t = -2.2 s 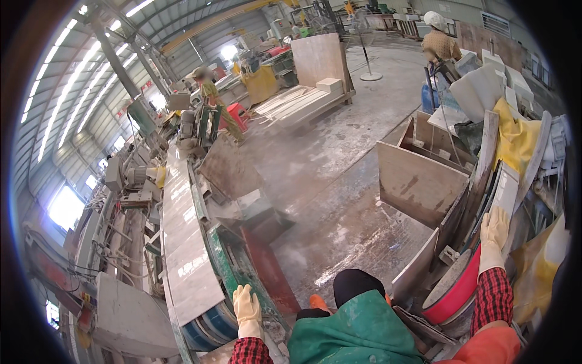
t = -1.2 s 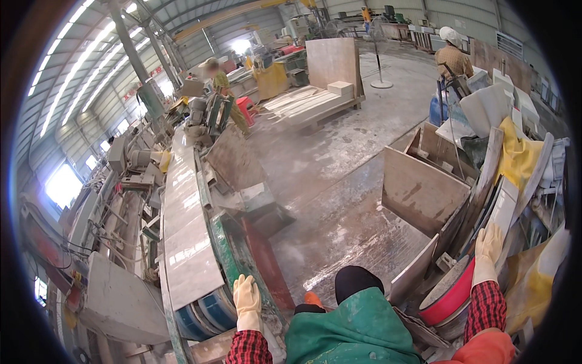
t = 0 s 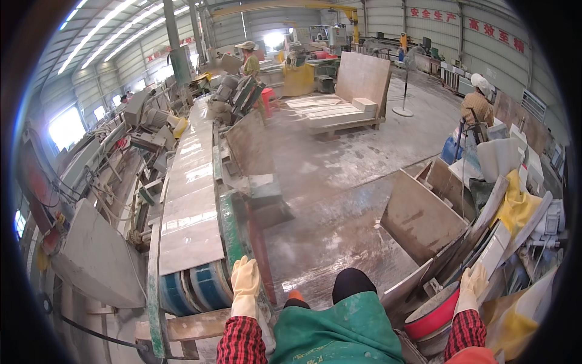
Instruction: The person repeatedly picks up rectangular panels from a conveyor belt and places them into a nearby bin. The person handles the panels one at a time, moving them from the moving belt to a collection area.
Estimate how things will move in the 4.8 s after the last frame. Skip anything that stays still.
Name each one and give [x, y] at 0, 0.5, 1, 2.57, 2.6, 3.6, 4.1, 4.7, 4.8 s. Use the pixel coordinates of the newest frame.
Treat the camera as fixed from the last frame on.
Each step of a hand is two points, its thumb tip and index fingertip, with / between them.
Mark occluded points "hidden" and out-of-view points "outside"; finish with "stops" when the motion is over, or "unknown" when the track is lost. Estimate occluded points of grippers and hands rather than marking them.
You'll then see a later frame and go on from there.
white rectangular stone panel: [491, 255] [492, 261] [488, 264] [194, 275] [193, 275] [192, 270] stops
left hand: [255, 265]/[254, 261] [261, 264]/[259, 261] [263, 263]/[262, 260] [190, 281]/[190, 278] [191, 280]/[191, 277] [185, 270]/[192, 272] [186, 271]/[188, 272] [186, 272]/[194, 286] [187, 271]/[196, 286]
right hand: [471, 271]/[480, 264] [467, 277]/[481, 272] [471, 279]/[484, 267] [372, 237]/[370, 219] [386, 239]/[385, 221] [420, 257]/[423, 245] [429, 264]/[432, 252] stops

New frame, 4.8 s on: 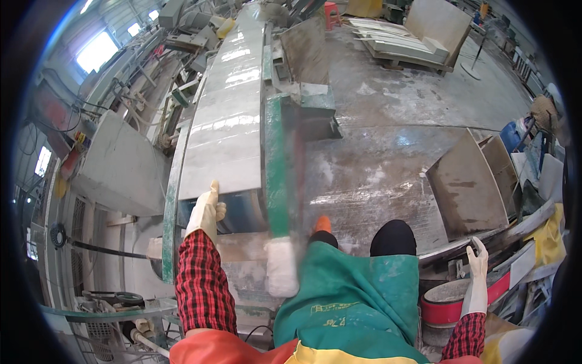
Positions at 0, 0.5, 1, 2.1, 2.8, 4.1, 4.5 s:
white rectangular stone panel: [221, 179] [227, 174] [224, 160] stops
left hand: [214, 182]/[222, 200] [251, 174]/[246, 180] [288, 191]/[283, 171] stops
right hand: [469, 249]/[475, 238] [504, 268]/[514, 264] [511, 270]/[512, 274] [503, 267]/[510, 269] [502, 269]/[508, 272] [497, 274]/[504, 275] [495, 275]/[499, 277]

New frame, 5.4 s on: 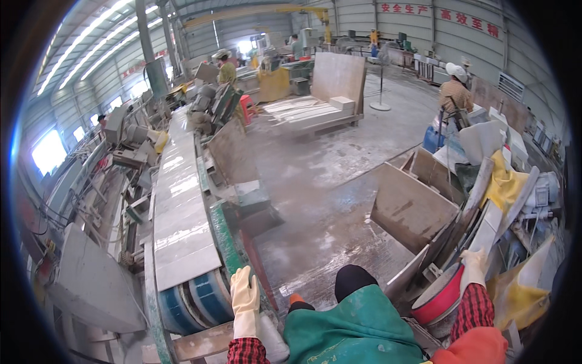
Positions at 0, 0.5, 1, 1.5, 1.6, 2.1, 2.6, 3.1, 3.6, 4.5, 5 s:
white rectangular stone panel: [482, 241] [393, 199] [223, 253] [194, 295] [195, 291] [193, 287] [191, 286] [193, 285] [195, 278] [196, 272] [196, 272]
left hand: [254, 278]/[248, 269] [309, 241]/[310, 236] [214, 268]/[209, 260] [193, 303]/[189, 300] [194, 301]/[188, 298] [189, 295]/[189, 293] [186, 292]/[191, 290] [185, 292]/[195, 301] [202, 287]/[209, 293] [251, 280]/[244, 267] [250, 279]/[244, 267]
right hand: [466, 255]/[485, 246] [401, 230]/[408, 207] [270, 261]/[251, 239] [432, 224]/[433, 211] [457, 231]/[460, 220] [474, 250]/[481, 242] [472, 255]/[478, 245] [467, 261]/[473, 249] [482, 243]/[490, 236] [480, 235]/[487, 236] [477, 237]/[484, 233]

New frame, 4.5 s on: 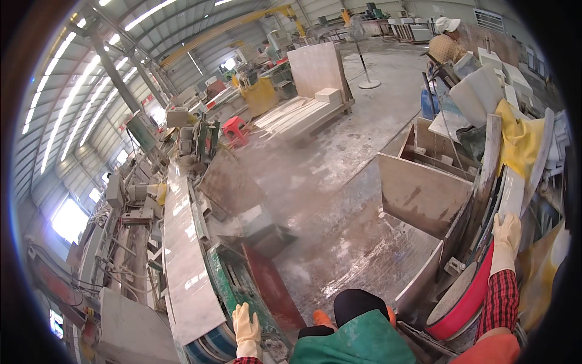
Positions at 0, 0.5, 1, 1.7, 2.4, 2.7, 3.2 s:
right hand: [500, 215]/[508, 214] [496, 220]/[504, 212] [495, 224]/[502, 216] [494, 229]/[501, 220] [492, 232]/[499, 229] [492, 234]/[498, 228] [490, 238]/[497, 231]

